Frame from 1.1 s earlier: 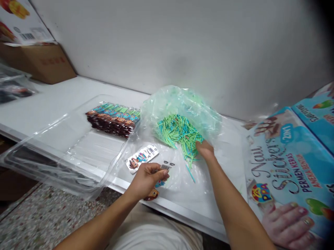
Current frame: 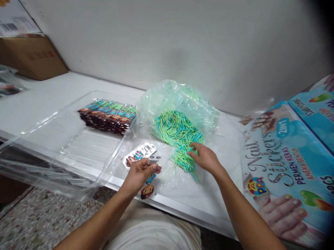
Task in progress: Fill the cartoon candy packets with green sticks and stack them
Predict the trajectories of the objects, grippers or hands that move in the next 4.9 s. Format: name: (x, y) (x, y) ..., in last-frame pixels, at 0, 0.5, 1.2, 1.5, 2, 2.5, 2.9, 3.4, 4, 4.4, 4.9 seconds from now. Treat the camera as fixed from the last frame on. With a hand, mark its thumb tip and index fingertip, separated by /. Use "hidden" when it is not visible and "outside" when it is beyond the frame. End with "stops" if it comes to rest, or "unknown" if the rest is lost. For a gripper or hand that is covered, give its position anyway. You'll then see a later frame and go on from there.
cartoon candy packet: (151, 178) (154, 182) (146, 170) (149, 160) (157, 163) stops
bunch of green sticks: hidden (180, 157) (182, 162) (183, 159) (185, 157) (192, 153) (185, 160) (187, 162) (190, 164) stops
left hand: (160, 165)/(157, 168) (163, 166)/(158, 169) (156, 156)/(151, 160) (152, 151)/(151, 150) (162, 135)/(161, 129) (172, 138)/(179, 138) (185, 147)/(187, 153) (188, 158)/(185, 160) (188, 157)/(187, 159) (188, 159)/(187, 159) (187, 160)/(186, 157)
right hand: (189, 152)/(190, 146) (181, 158)/(183, 155) (179, 156)/(184, 157) (183, 157)/(184, 159) (187, 153)/(186, 156) (193, 146)/(190, 148) (189, 156)/(185, 160) (188, 161)/(186, 170) (192, 163)/(188, 170) stops

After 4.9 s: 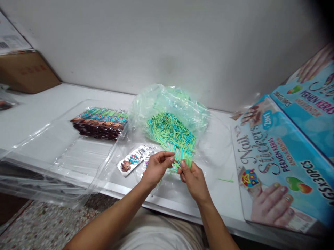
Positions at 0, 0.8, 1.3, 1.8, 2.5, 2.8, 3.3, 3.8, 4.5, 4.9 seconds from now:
bunch of green sticks: (180, 163) (180, 164) (181, 164) (180, 165) (180, 167) (181, 167) (181, 167) (176, 167) (185, 165) (206, 165)
left hand: (177, 159)/(176, 156) (173, 161)/(171, 164) (178, 165)/(179, 161) (176, 163)/(175, 164) (178, 164)/(177, 164) (180, 166)/(182, 166) (181, 167)/(181, 167) (179, 170)/(183, 167) (183, 163)/(181, 166) (186, 153)/(185, 153)
right hand: (182, 162)/(180, 167) (179, 166)/(174, 167) (177, 168)/(177, 174) (178, 167)/(177, 174) (178, 169)/(176, 176) (178, 168)/(175, 174) (176, 170)/(173, 173) (177, 169)/(171, 168) (189, 169)/(183, 159) (206, 165)/(203, 172)

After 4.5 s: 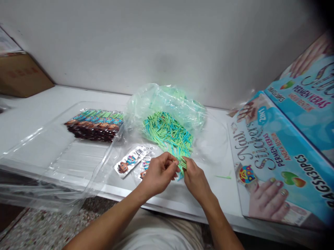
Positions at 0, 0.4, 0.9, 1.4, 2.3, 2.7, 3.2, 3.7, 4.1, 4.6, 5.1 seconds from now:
cartoon candy packet: (146, 165) (146, 165) (146, 165) (144, 166) (149, 171) (154, 164) (156, 164) (155, 167) (157, 168) (152, 167) (147, 166)
bunch of green sticks: (182, 164) (203, 163) (172, 172) (163, 153) (167, 159) (168, 161) (172, 161) (167, 167) (170, 167) (164, 169) (156, 165)
left hand: (180, 163)/(178, 166) (182, 152)/(182, 153) (170, 152)/(174, 149) (144, 154)/(138, 147) (162, 165)/(164, 165) (164, 165)/(163, 169) (166, 168)/(165, 172) (159, 166)/(165, 164) (157, 167)/(164, 166) (160, 168)/(165, 168) (167, 166)/(168, 166)
right hand: (186, 168)/(180, 158) (202, 163)/(200, 170) (169, 172)/(170, 179) (153, 148)/(157, 152) (162, 162)/(165, 169) (166, 163)/(162, 166) (169, 163)/(163, 158) (170, 174)/(157, 169) (174, 176)/(176, 179) (169, 172)/(157, 149) (136, 162)/(139, 147)

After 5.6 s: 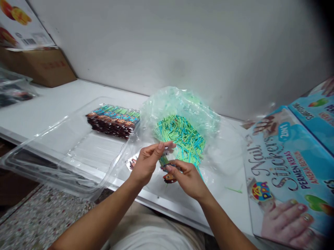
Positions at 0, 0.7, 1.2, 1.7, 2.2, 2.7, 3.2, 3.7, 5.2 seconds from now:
cartoon candy packet: (168, 165) (145, 147) (115, 116) (119, 117) (120, 114) stops
cartoon candy packet: (136, 161) (136, 161) (136, 161) (136, 161) (136, 161) (143, 157) (144, 155) (162, 172) (163, 168)
bunch of green sticks: (165, 160) (146, 137) hidden hidden hidden hidden hidden hidden hidden
bunch of green sticks: hidden hidden hidden hidden hidden hidden hidden (190, 173) (203, 159)
left hand: (164, 145)/(173, 144) (146, 140)/(146, 129) (124, 111)/(120, 102) (132, 119)/(132, 113) (132, 126)/(136, 116) (130, 109)/(129, 95) (156, 159)/(153, 142) (171, 164)/(171, 166) (186, 143)/(189, 141)
right hand: (167, 167)/(163, 168) (170, 163)/(171, 155) (175, 164)/(173, 161) (166, 164)/(163, 165) (165, 155)/(163, 157) (154, 152)/(159, 152) (161, 153)/(158, 155) (193, 169)/(195, 173) (201, 155)/(196, 159)

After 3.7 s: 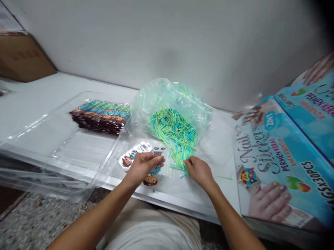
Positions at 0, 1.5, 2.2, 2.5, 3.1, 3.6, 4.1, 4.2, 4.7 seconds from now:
bunch of green sticks: (184, 165) (196, 151) (191, 160) (193, 160) (193, 161) stops
left hand: (163, 158)/(164, 161) (178, 137)/(182, 134) (186, 154)/(184, 158) (193, 158)/(191, 157) (192, 156)/(194, 153) (192, 161)/(193, 154) (186, 160)/(188, 155) (184, 160)/(187, 155) (188, 156)/(188, 158)
right hand: (186, 161)/(188, 165) (193, 148)/(189, 152) (189, 158)/(187, 166) (188, 161)/(187, 170) (186, 162)/(185, 173) (187, 165)/(187, 176) stops

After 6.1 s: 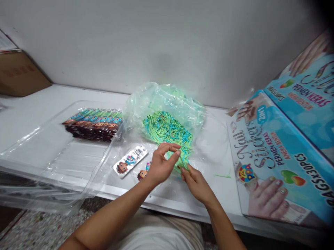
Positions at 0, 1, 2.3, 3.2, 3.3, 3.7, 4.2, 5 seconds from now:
cartoon candy packet: (148, 168) (153, 156) (154, 161) (155, 164) (155, 164) (155, 166) (151, 163) hidden
bunch of green sticks: (182, 165) (175, 160) (167, 157) (160, 155) (159, 155) (156, 154) (152, 154) hidden
left hand: (181, 153)/(182, 156) (155, 153)/(160, 152) (160, 163)/(157, 165) unknown
right hand: (182, 168)/(184, 177) (172, 156)/(174, 162) (165, 163)/(160, 153) (140, 171)/(144, 151) (144, 166)/(144, 147) (157, 164)/(160, 169) (153, 164)/(153, 162) (157, 166)/(156, 168)

